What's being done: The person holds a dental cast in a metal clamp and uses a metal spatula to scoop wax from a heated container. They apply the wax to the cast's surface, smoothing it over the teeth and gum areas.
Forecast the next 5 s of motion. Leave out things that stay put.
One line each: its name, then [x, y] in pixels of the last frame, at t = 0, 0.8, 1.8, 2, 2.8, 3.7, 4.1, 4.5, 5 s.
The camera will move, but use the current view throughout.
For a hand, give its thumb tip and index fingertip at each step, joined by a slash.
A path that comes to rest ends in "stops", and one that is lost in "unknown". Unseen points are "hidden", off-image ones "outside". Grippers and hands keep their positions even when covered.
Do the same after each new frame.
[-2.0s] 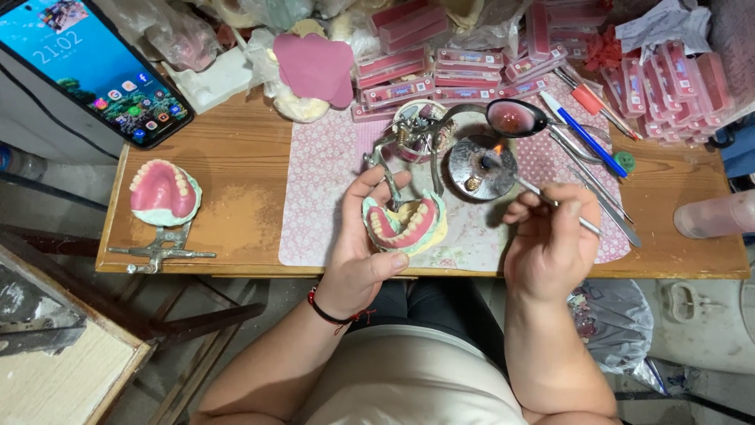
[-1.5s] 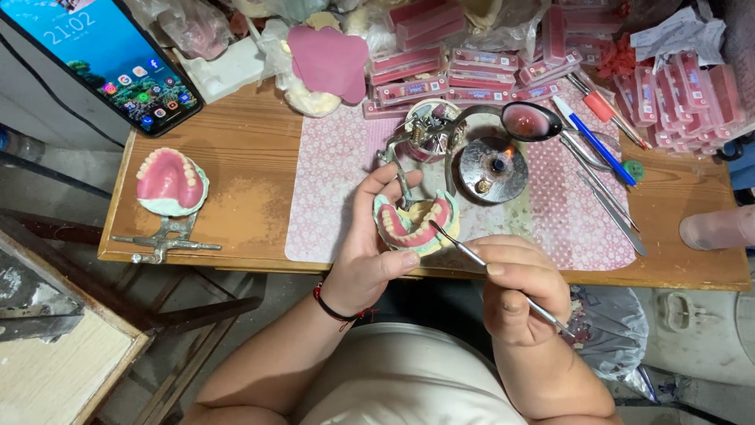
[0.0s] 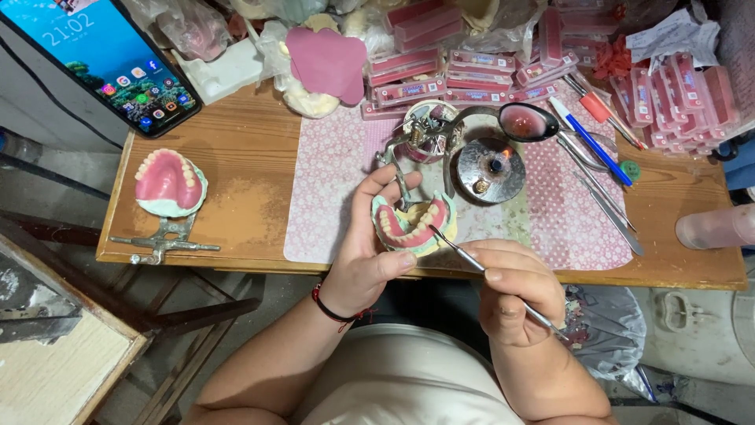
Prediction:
metal wax spatula: [498, 283] [498, 268] [488, 287] [485, 290] [551, 194] [553, 195] [590, 157] [573, 180] [527, 228]
left hand: [410, 258]/[387, 173] [412, 258]/[390, 173] [414, 256]/[389, 173] [415, 254]/[388, 173] [415, 253]/[388, 173] [409, 246]/[385, 171] [405, 243]/[385, 170] stops
right hand: [510, 309]/[484, 278] [516, 291]/[489, 265] [498, 322]/[477, 286] [490, 318]/[470, 285] [569, 192]/[551, 183] [578, 195]/[558, 186] [607, 150]/[589, 150] [599, 175]/[575, 172] [561, 226]/[536, 220]

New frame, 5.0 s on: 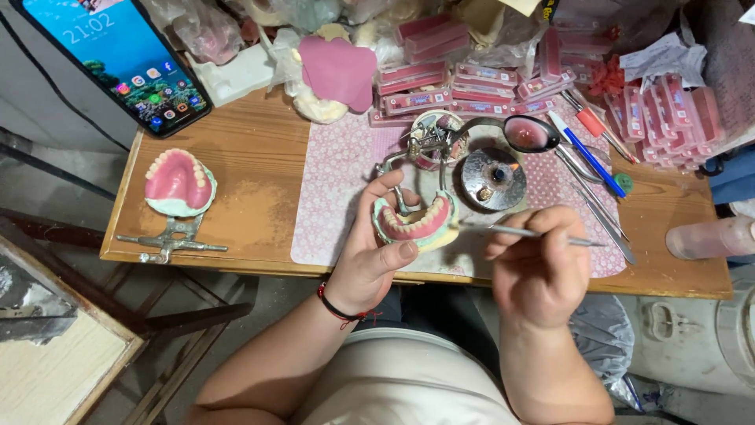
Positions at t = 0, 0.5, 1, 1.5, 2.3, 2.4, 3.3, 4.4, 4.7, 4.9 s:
lower denture cast in metal clamp: [414, 213] [417, 213] [417, 215] [416, 215] [418, 215] [418, 215] [426, 220] [422, 230] [427, 233] [424, 238]
metal wax spatula: [532, 234] [505, 240] [502, 245] [496, 241] [515, 228] [506, 233] [585, 216] [560, 210] stops
left hand: [411, 245]/[394, 178] [415, 251]/[399, 178] [413, 251]/[398, 180] [412, 253]/[398, 181] [414, 254]/[399, 179] [415, 254]/[401, 179] [430, 267]/[407, 181] [430, 272]/[384, 196] [436, 291]/[405, 189] [431, 295]/[395, 191]
right hand: [565, 232]/[541, 226] [531, 242]/[510, 235] [526, 248]/[503, 242] [520, 243]/[501, 236] [537, 228]/[521, 222] [528, 232]/[511, 228] [596, 217]/[585, 207] [567, 218]/[565, 212] [582, 218]/[566, 213] [585, 220]/[571, 209]

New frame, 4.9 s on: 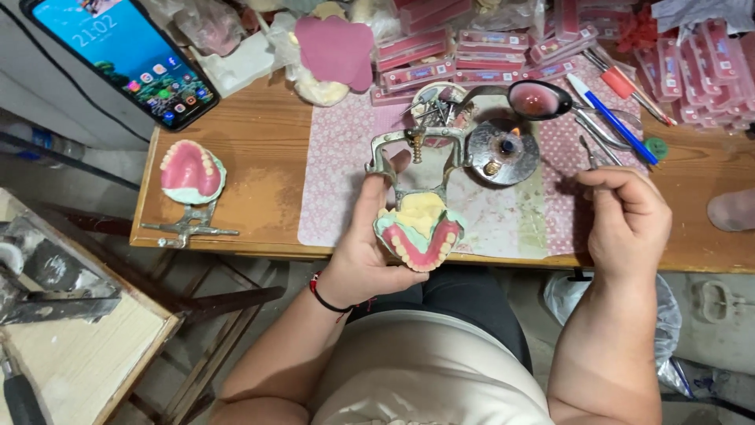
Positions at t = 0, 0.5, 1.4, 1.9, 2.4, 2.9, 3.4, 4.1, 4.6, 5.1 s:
lower denture cast in metal clamp: [419, 215] [411, 200] [440, 215] [436, 224] [425, 197] [400, 177] [413, 127] [424, 149] [441, 154] [456, 156]
metal wax spatula: [572, 179] [625, 189] [572, 180] [570, 179] [576, 179] [585, 171] [606, 130] [582, 158] [574, 165] [544, 197]
left hand: [427, 272]/[388, 168] [420, 263]/[376, 164] [441, 301]/[439, 175] [432, 305]/[431, 167] [434, 270]/[400, 165] [424, 232]/[391, 218] [440, 183]/[389, 96] [433, 181]/[393, 109] [445, 181]/[410, 129] [452, 186]/[441, 149]
right hand: [602, 189]/[585, 179] [606, 183]/[638, 161] [577, 179]/[564, 162] [576, 178]/[566, 170] [585, 178]/[567, 165] [598, 170]/[578, 158] [616, 123]/[591, 114] [594, 156]/[570, 146] [594, 169]/[570, 156] [543, 206]/[520, 192]

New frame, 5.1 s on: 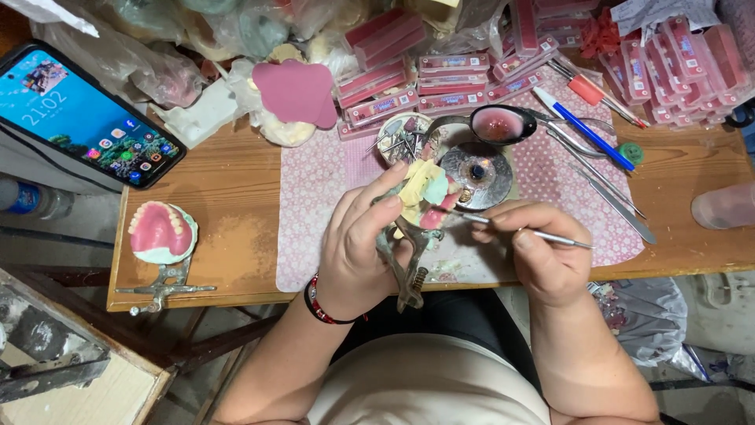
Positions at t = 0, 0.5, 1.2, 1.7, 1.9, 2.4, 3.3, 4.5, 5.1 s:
lower denture cast in metal clamp: [419, 208] [414, 208] [411, 210] [412, 208] [410, 207] [405, 197] [405, 197] [413, 199] [412, 199]
metal wax spatula: [519, 229] [520, 238] [515, 236] [515, 240] [548, 211] [551, 184] [573, 149] [502, 219] [511, 223]
left hand: [419, 238]/[403, 202] [423, 233]/[390, 199] [413, 249]/[382, 198] [412, 251]/[380, 197] [413, 236]/[373, 187] [398, 222]/[364, 173] [399, 223]/[366, 171] [396, 210]/[388, 186] [420, 229]/[392, 178]
right hand: [519, 239]/[496, 224] [515, 246]/[493, 233] [522, 245]/[501, 229] [521, 250]/[498, 236] [559, 212]/[542, 203] [568, 182]/[554, 177] [591, 149]/[575, 142] [508, 226]/[496, 216] [514, 231]/[497, 220]

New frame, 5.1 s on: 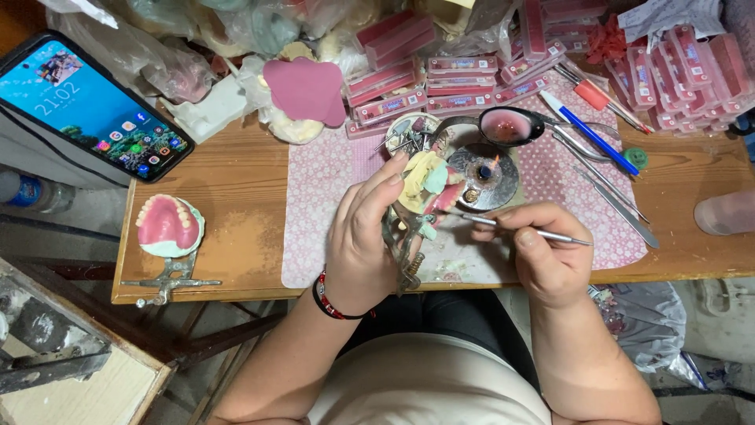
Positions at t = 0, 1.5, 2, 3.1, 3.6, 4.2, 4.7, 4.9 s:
lower denture cast in metal clamp: [422, 199] [417, 201] [415, 202] [414, 200] [410, 197] stops
metal wax spatula: [517, 227] [504, 238] [512, 243] [549, 198] [556, 191] stops
left hand: [429, 229]/[403, 179] [418, 237]/[384, 182] [415, 235]/[378, 179] [417, 230]/[374, 176] [417, 234]/[369, 173] [418, 229]/[372, 166] stops
right hand: [520, 234]/[503, 223] [509, 248]/[496, 232] [521, 253]/[504, 240] [564, 196]/[549, 194] [569, 188]/[557, 184] stops

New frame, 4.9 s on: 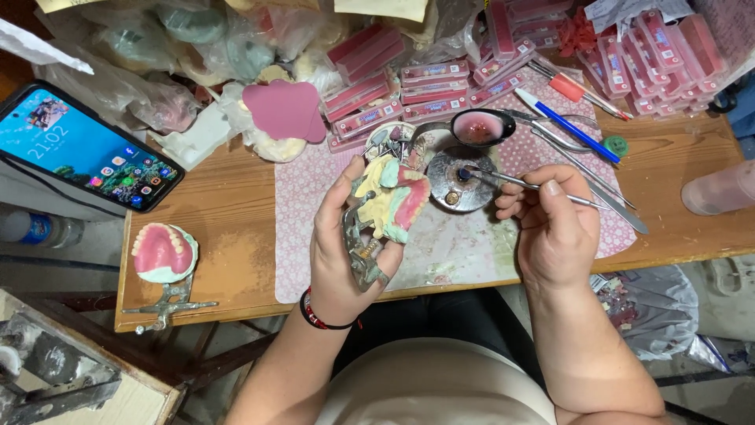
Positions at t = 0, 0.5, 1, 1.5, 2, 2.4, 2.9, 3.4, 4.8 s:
metal wax spatula: [534, 188] [534, 188] [500, 226] [504, 226] [501, 225] [490, 233] [506, 229] [502, 237] [486, 249]
left hand: [396, 235]/[345, 182] [395, 236]/[347, 187] [395, 240]/[353, 198] [395, 243]/[352, 197] [395, 244]/[352, 198] [398, 242]/[353, 200] [398, 247]/[355, 198] [398, 245]/[356, 200] [367, 225]/[371, 196]
right hand: [545, 184]/[533, 180] [546, 186]/[533, 181] [510, 234]/[491, 219] [511, 234]/[493, 218] [507, 234]/[490, 217] [498, 245]/[478, 227] [515, 236]/[495, 221] [509, 245]/[491, 230] [495, 261]/[473, 246]

